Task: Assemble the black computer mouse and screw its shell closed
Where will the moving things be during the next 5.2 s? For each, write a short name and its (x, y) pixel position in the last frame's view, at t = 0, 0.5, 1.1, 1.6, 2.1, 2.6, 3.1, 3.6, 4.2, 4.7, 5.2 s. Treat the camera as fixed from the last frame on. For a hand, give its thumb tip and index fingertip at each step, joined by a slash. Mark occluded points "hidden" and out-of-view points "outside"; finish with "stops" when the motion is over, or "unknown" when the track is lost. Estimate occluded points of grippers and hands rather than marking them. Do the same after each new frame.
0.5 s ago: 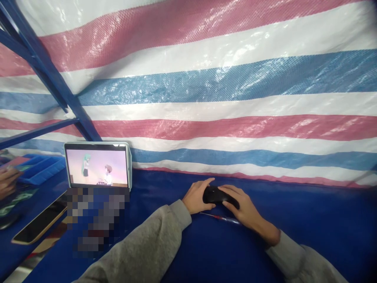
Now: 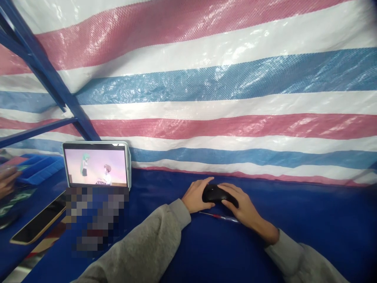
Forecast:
black computer mouse: (218, 194) (219, 189) (224, 189) (224, 189) (223, 189) (220, 194) (218, 196) (219, 195) (218, 195) (218, 194) (219, 192)
left hand: (213, 208)/(214, 178) (215, 203)/(211, 181) (214, 198)/(213, 192) (214, 198)/(213, 191) (217, 204)/(212, 178) (214, 208)/(211, 175) (214, 208)/(213, 177) (214, 208)/(213, 177) (213, 208)/(213, 177) (214, 204)/(214, 178) (215, 198)/(218, 186)
right hand: (224, 199)/(219, 187) (231, 193)/(229, 183) (236, 189)/(237, 181) (236, 190)/(236, 182) (237, 191)/(236, 182) (227, 198)/(221, 187) (223, 201)/(218, 189) (223, 200)/(219, 188) (224, 201)/(219, 189) (223, 200)/(218, 187) (225, 192)/(221, 185)

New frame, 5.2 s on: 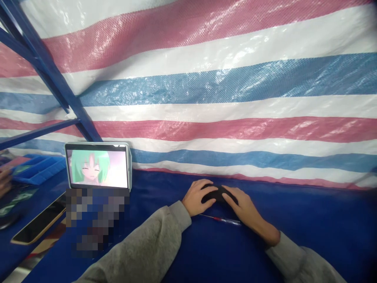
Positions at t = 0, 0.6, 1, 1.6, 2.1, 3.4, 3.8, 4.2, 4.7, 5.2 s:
small clear and red screwdriver: (223, 220) (223, 213) (224, 180) (226, 180) (225, 182) (224, 184) (234, 177) stops
left hand: (215, 200)/(218, 188) (211, 188)/(214, 185) (211, 188)/(211, 189) (211, 188)/(211, 188) (214, 192)/(210, 193) (216, 197)/(213, 198) (218, 202)/(220, 188) (217, 203)/(221, 190) stops
right hand: (226, 194)/(222, 187) (234, 213)/(232, 213) (229, 176)/(227, 179) (232, 177)/(230, 180) (228, 179)/(227, 180) (225, 181)/(226, 187) (235, 171)/(238, 178) stops

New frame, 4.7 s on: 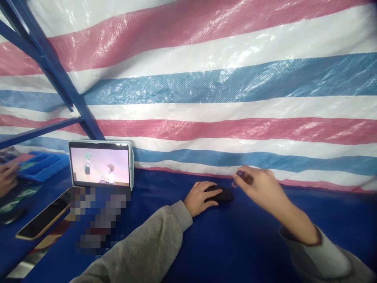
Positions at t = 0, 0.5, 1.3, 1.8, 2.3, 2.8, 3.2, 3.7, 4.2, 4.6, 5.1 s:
small clear and red screwdriver: (237, 179) (237, 179) (236, 180) (237, 183) (239, 185) stops
right hand: (237, 175)/(240, 182) (237, 175)/(240, 181) (235, 177)/(239, 182) (234, 174)/(235, 178) (239, 175)/(233, 174) (236, 175)/(237, 180) (237, 176)/(234, 180) (239, 176)/(240, 180) (236, 177)/(233, 174) (240, 176)/(234, 174) (242, 176)/(236, 175)

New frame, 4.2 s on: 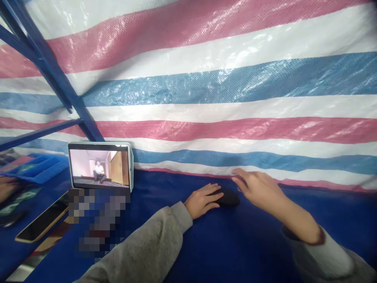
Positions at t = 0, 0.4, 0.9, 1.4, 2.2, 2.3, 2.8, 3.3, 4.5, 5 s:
right hand: (236, 177)/(233, 175) (240, 176)/(233, 174) (241, 177)/(236, 176) (238, 176)/(235, 176) (242, 178)/(239, 182) (241, 179)/(238, 183) (232, 179)/(232, 179) (238, 175)/(236, 179) (236, 177)/(234, 178) (236, 176)/(242, 180)

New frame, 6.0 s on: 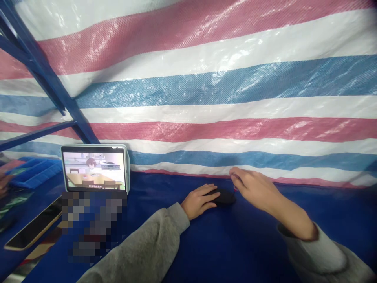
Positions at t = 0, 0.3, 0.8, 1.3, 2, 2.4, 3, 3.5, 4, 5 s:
right hand: (234, 175)/(233, 179) (232, 176)/(230, 176) (235, 178)/(236, 181) (234, 179)/(231, 179) (238, 178)/(237, 181) (235, 173)/(237, 179) (236, 174)/(233, 177) (239, 178)/(229, 176) (230, 176)/(228, 173) (232, 175)/(229, 168)

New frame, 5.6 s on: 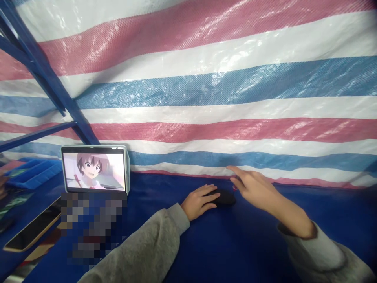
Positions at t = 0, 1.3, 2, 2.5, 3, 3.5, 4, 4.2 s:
small clear and red screwdriver: (235, 186) (237, 187) (237, 186) (224, 220) (222, 233) stops
left hand: (217, 207)/(221, 195) (217, 207)/(221, 195) (216, 206)/(221, 194) (213, 196)/(215, 186) (210, 193)/(215, 189) (212, 197)/(215, 193) (209, 196)/(211, 198) (210, 196)/(211, 198)
right hand: (234, 177)/(227, 168) (232, 176)/(229, 170) (232, 175)/(235, 179) (232, 218)/(227, 222) (221, 204)/(217, 190) stops

